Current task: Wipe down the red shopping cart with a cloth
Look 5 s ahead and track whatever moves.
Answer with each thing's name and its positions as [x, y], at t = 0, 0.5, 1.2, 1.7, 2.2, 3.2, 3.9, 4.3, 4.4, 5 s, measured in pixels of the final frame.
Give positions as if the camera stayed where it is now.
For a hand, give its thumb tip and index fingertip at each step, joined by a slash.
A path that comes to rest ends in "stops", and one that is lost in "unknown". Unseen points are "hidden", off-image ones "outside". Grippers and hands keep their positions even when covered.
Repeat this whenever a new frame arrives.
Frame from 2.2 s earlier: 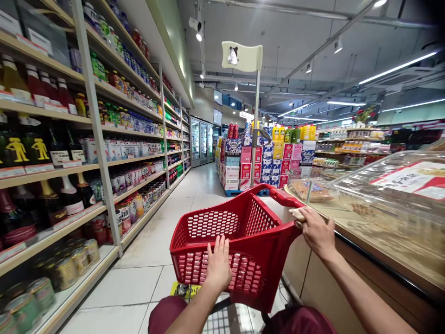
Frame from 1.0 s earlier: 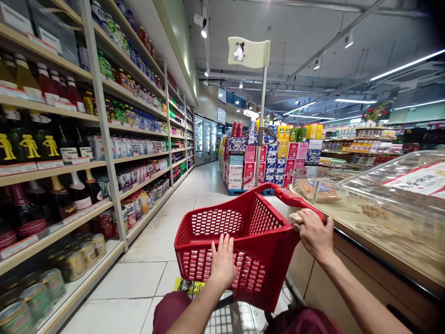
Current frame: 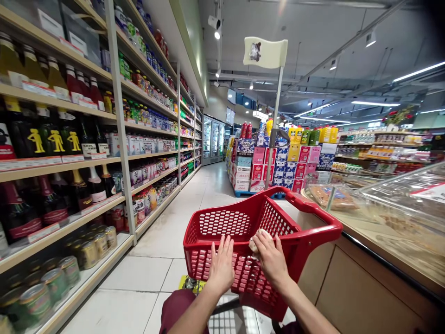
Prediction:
small white cloth: [254, 245] [244, 244] [237, 247] [213, 244] [220, 243] [207, 243] [223, 242] [222, 242] [232, 243] [203, 242]
left hand: [229, 265]/[230, 240] [213, 265]/[214, 239] [234, 257]/[237, 237] [205, 251]/[212, 241] [210, 253]/[216, 242] [198, 252]/[207, 238] [210, 252]/[220, 237] [212, 251]/[221, 236] [220, 251]/[230, 237] [201, 249]/[211, 235]
right hand: [266, 245]/[257, 235] [255, 246]/[246, 237] [247, 253]/[243, 240] [253, 252]/[250, 242] [255, 251]/[251, 241] stops

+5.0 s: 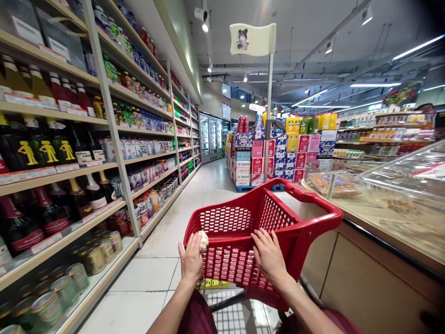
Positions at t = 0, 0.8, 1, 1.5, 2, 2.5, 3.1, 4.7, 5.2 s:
red shopping cart: [249, 238] [249, 239] [249, 238] [248, 237] [248, 238] [247, 237] [247, 232] [243, 230] [241, 235]
small white cloth: [203, 241] [234, 240] [217, 241] [221, 243] [265, 235] [296, 215] [255, 234] [234, 248] [227, 254]
left hand: [202, 248]/[211, 234] [221, 249]/[231, 236] [211, 249]/[218, 236] [218, 256]/[214, 234] [217, 244]/[217, 237] [218, 238]/[218, 243] [242, 248]/[243, 242] unknown
right hand: [256, 245]/[251, 235] [257, 247]/[251, 236] [257, 245]/[252, 235] [225, 243]/[219, 237] [275, 234]/[265, 229] [300, 221]/[290, 214] [261, 234]/[252, 230] [238, 254]/[236, 253] [234, 260]/[225, 248]

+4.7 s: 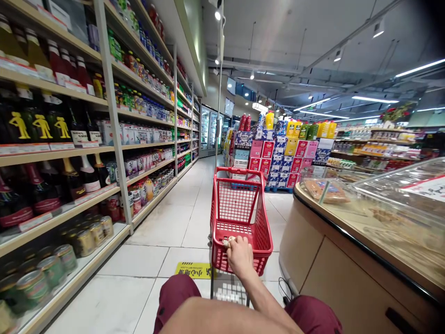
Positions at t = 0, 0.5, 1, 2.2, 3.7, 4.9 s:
red shopping cart: [238, 225] [236, 229] [231, 229] [230, 226] stops
small white cloth: [228, 241] [222, 246] [259, 254] [237, 247] [255, 247] [254, 246]
right hand: [231, 247]/[230, 247] [228, 252]/[220, 240] [259, 258]/[251, 250] [247, 254]/[239, 237] [256, 256]/[249, 243] [254, 257]/[246, 245]

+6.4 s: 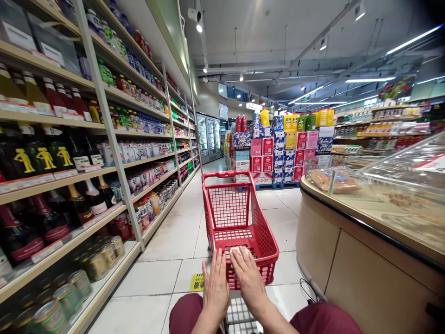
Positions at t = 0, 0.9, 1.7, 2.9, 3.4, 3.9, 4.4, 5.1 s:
small white cloth: [236, 251] [243, 251] [238, 257] [245, 252] [257, 250] [241, 254] [242, 254] [269, 248]
right hand: [242, 268]/[231, 255] [252, 266]/[240, 252] [249, 266]/[238, 255] [255, 262]/[245, 247] [259, 259]/[252, 243] [246, 263]/[238, 248] [252, 265]/[242, 250] [273, 262]/[262, 246]

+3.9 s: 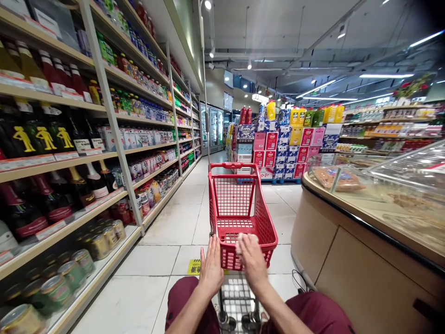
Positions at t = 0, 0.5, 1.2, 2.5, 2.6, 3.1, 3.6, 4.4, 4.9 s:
small white cloth: [240, 244] [241, 243] [268, 239] [261, 243] [252, 239] [248, 239] [243, 243] [245, 239] [262, 242]
left hand: [213, 267]/[218, 239] [213, 264]/[220, 239] [217, 264]/[224, 239] [229, 268]/[231, 242] [228, 267]/[232, 242] [225, 266]/[232, 242] [222, 263]/[227, 238] [228, 264]/[232, 239] [224, 261]/[225, 235]
right hand: [244, 253]/[238, 238] [250, 254]/[241, 240] [271, 253]/[261, 237] [265, 253]/[258, 238] [251, 255]/[242, 240] [249, 254]/[238, 241] [254, 254]/[243, 240] [251, 255]/[240, 240] [264, 253]/[257, 236]

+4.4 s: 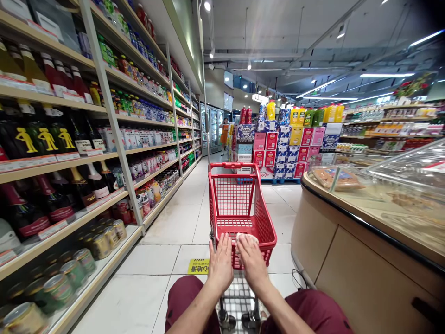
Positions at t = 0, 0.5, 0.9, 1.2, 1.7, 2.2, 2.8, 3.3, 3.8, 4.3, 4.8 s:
red shopping cart: [238, 218] [239, 217] [239, 218] [239, 218] [239, 214] [246, 209] [246, 207] [243, 204] [242, 201] [241, 202] [240, 209]
small white cloth: [244, 238] [261, 241] [254, 241] [241, 242] [263, 240] [284, 223] [288, 226] [289, 215] [250, 202] [246, 205] [274, 211]
left hand: [227, 263]/[231, 238] [223, 260]/[224, 234] [222, 260]/[225, 236] [220, 260]/[224, 236] [231, 249]/[233, 237] [249, 227]/[247, 213] [249, 215]/[243, 204] [239, 214]/[234, 198] [234, 212]/[232, 195] [231, 216]/[229, 198] [227, 221]/[229, 203]
right hand: [250, 254]/[239, 239] [263, 252]/[256, 235] [253, 250]/[246, 236] [248, 253]/[237, 239] [269, 241]/[260, 230] [294, 229]/[284, 220] [293, 233]/[285, 222] [281, 223]/[275, 211] [260, 213]/[250, 200] [255, 213]/[246, 202] [270, 221]/[260, 207]

